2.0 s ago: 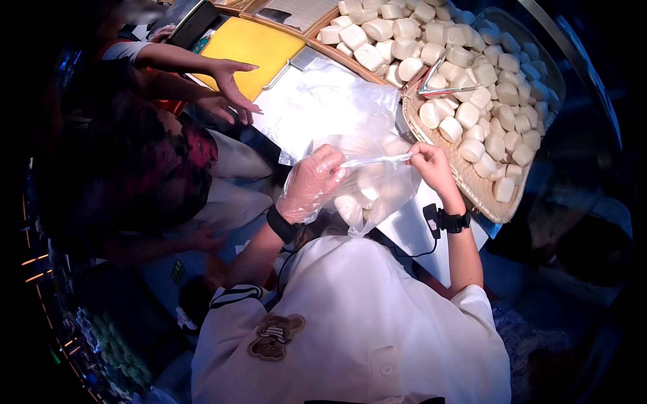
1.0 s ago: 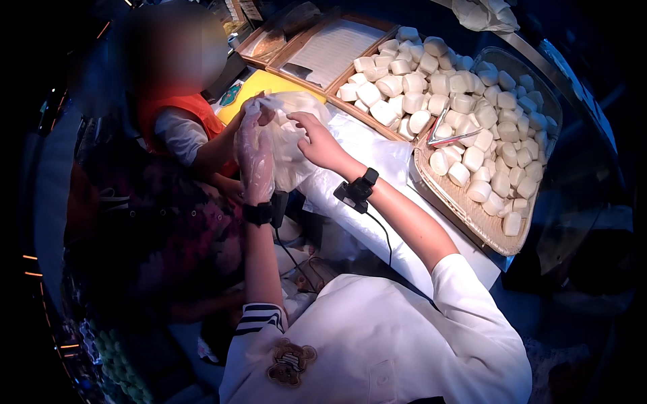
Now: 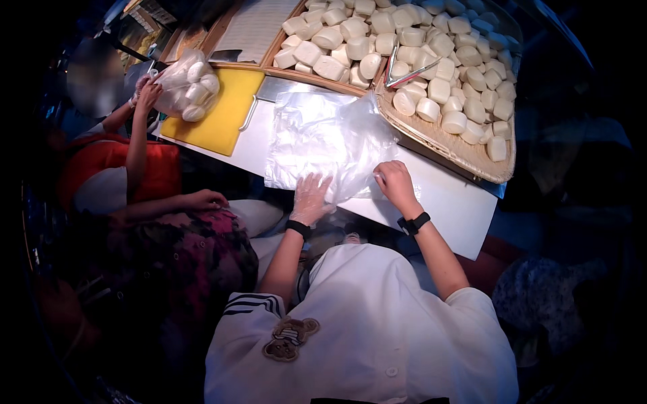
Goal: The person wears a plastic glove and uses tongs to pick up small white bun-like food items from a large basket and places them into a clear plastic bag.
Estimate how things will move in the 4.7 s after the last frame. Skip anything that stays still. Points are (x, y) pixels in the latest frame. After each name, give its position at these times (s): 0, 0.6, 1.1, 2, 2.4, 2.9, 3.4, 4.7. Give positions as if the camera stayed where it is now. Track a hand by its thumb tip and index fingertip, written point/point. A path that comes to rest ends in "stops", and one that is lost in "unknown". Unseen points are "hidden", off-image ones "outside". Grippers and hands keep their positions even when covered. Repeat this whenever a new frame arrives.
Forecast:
large empty translucent plastic bag: (339, 157) (384, 197) (466, 213) (344, 304) (352, 262) (341, 295) (377, 247) (356, 181)
left hand: (331, 203)/(330, 181) (304, 201)/(306, 198) (315, 144)/(328, 132) (376, 198)/(370, 183) (331, 199)/(328, 192) (323, 203)/(320, 199) (322, 203)/(322, 196) (344, 214)/(335, 211)
right hand: (376, 176)/(377, 174) (396, 189)/(393, 187) (412, 197)/(407, 196) (377, 211)/(380, 182) (364, 201)/(359, 194) (373, 167)/(372, 168) (404, 148)/(398, 143) (382, 165)/(384, 163)

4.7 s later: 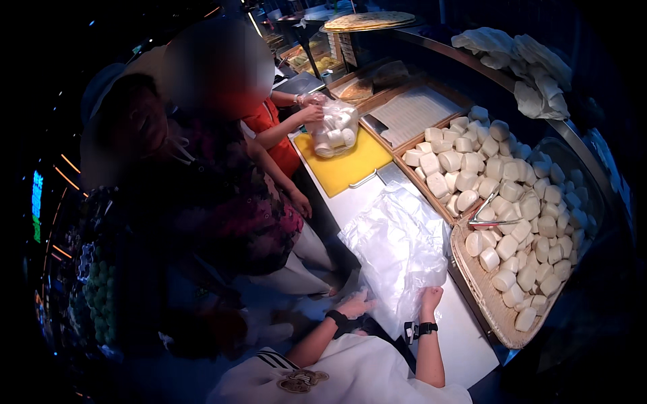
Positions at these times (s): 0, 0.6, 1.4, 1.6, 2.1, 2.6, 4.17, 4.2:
large empty translucent plastic bag: (399, 268) (399, 249) (393, 257) (396, 260) (395, 258) (398, 249) (383, 254) (383, 254)
left hand: (373, 301)/(367, 295) (362, 259)/(356, 245) (363, 256)/(367, 249) (367, 261)/(374, 251) (362, 237)/(370, 230) (398, 271)/(397, 269) (320, 320)/(322, 321) (317, 319)/(320, 321)
right hand: (427, 286)/(430, 286) (427, 280)/(431, 280) (419, 291)/(429, 291) (425, 293)/(425, 296) (418, 298)/(415, 298) (397, 290)/(402, 281) (358, 313)/(360, 298) (356, 316)/(358, 301)

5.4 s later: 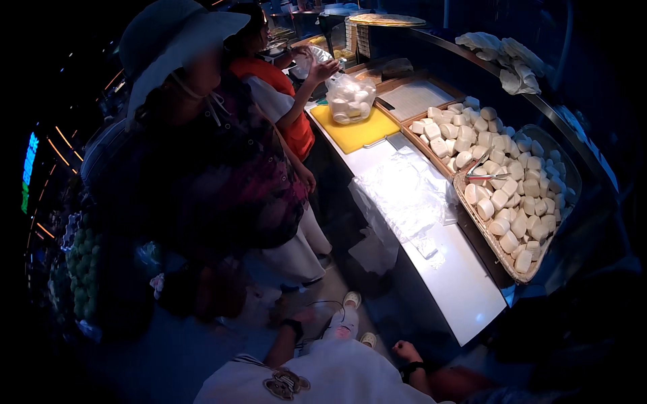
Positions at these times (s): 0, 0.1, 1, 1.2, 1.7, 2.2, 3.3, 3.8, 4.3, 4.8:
small clear plastic bag: (372, 250) (372, 250) (372, 250) (372, 250) (376, 258) (381, 249) (363, 259) (359, 266) (345, 276) (346, 255)
left hand: (316, 314)/(313, 312) (309, 322)/(306, 319) (320, 307)/(319, 310) (314, 317)/(315, 320) (323, 321)/(323, 324) (332, 301)/(333, 303) (345, 276)/(345, 278) (345, 286)/(348, 288) (319, 318)/(320, 322) (320, 287)/(323, 286)
right hand: (393, 346)/(396, 347) (393, 341)/(395, 344) (368, 289)/(379, 285) (367, 270)/(376, 274) (381, 276)/(383, 280) (386, 275)/(391, 272) (379, 279)/(378, 286) (363, 285)/(363, 286) (356, 261)/(353, 263) (381, 252)/(367, 270)

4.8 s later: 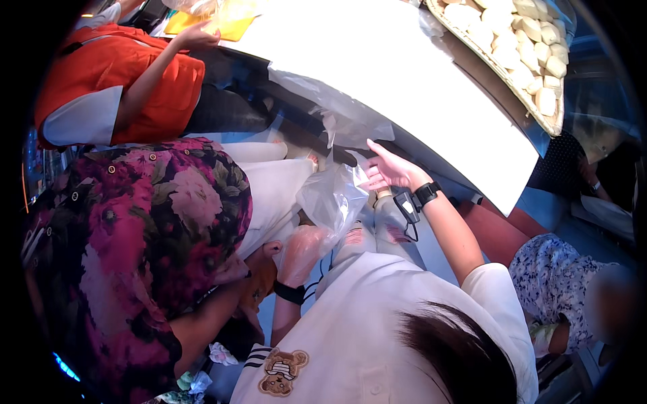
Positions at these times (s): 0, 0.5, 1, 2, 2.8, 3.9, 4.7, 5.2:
small clear plastic bag: (334, 197) (355, 194) (451, 98) (541, 97) (513, 92) (544, 116) (550, 110) (581, 114)
left hand: (325, 241)/(326, 236) (297, 237)/(304, 228) (354, 93)/(356, 80) (477, 66)/(476, 62) (467, 121)/(481, 108) (476, 79)/(479, 78) (535, 62)/(523, 49) (538, 66)/(526, 56)
right hand: (368, 141)/(359, 168) (390, 178)/(388, 181) (479, 123)/(468, 118) (523, 129)/(531, 123) (498, 114)/(492, 125) (533, 163)/(535, 151) (534, 157)/(531, 149) (556, 159)/(554, 156)

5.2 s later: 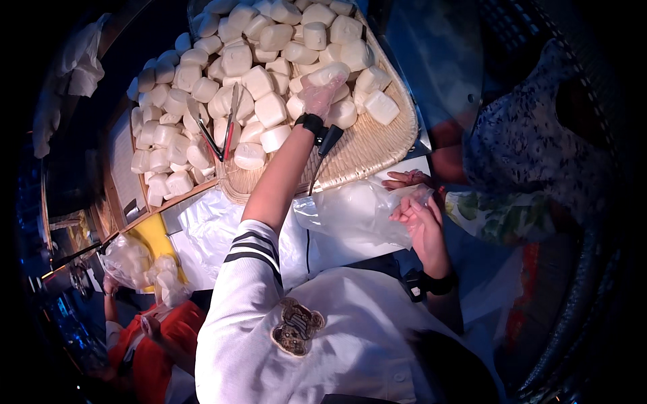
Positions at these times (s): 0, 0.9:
small clear plastic bag: (364, 212) (380, 210)
handful of white steamed buns: (326, 79) (365, 222)
left hand: (340, 74)/(327, 74) (331, 238)/(360, 197)
right hand: (414, 203)/(409, 201) (411, 205)/(408, 217)

